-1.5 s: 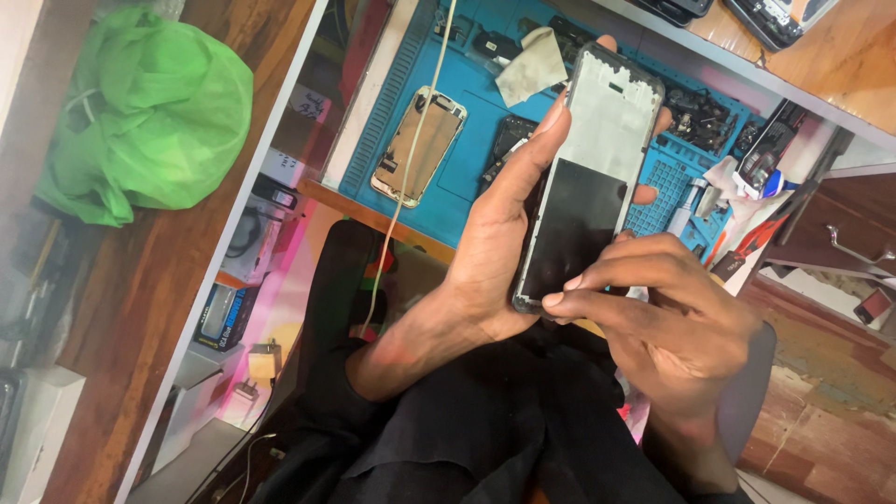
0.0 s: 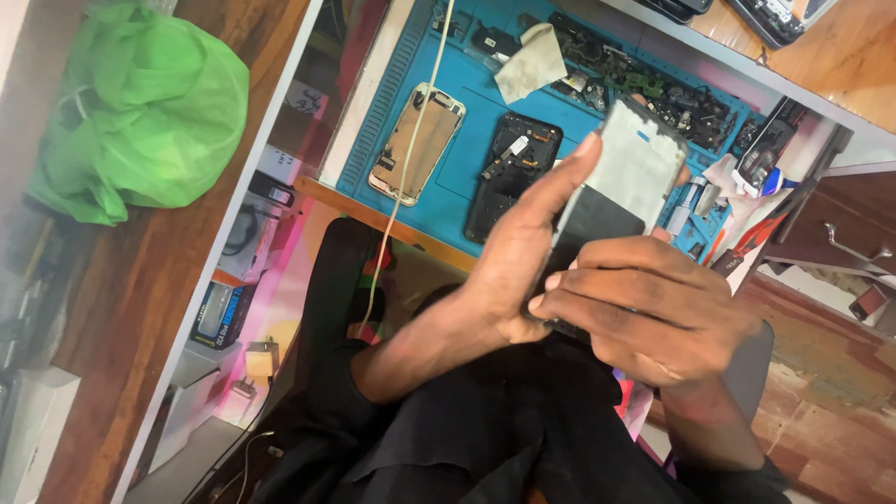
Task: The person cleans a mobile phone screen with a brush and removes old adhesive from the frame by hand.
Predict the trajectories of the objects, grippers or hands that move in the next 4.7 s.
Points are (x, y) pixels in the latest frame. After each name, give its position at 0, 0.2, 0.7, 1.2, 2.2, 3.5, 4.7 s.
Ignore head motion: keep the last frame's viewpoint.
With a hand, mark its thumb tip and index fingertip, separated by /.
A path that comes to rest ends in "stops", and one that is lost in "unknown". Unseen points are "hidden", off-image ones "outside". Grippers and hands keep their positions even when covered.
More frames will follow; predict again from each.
silver and black phone frame: (612, 217) (605, 229) (611, 212) (596, 196) (583, 199) (580, 198) (524, 217)
left hand: (581, 146)/(630, 175) (585, 147)/(630, 187) (579, 144)/(635, 174) (553, 135)/(631, 145) (528, 136)/(590, 112) (526, 135)/(581, 102) (477, 154)/(553, 129)
right hand: (567, 301)/(551, 285) (567, 309)/(561, 293) (572, 270)/(550, 277) (563, 291)/(552, 286) (557, 217)/(578, 189) (545, 234)/(560, 205) (818, 218)/(798, 210)

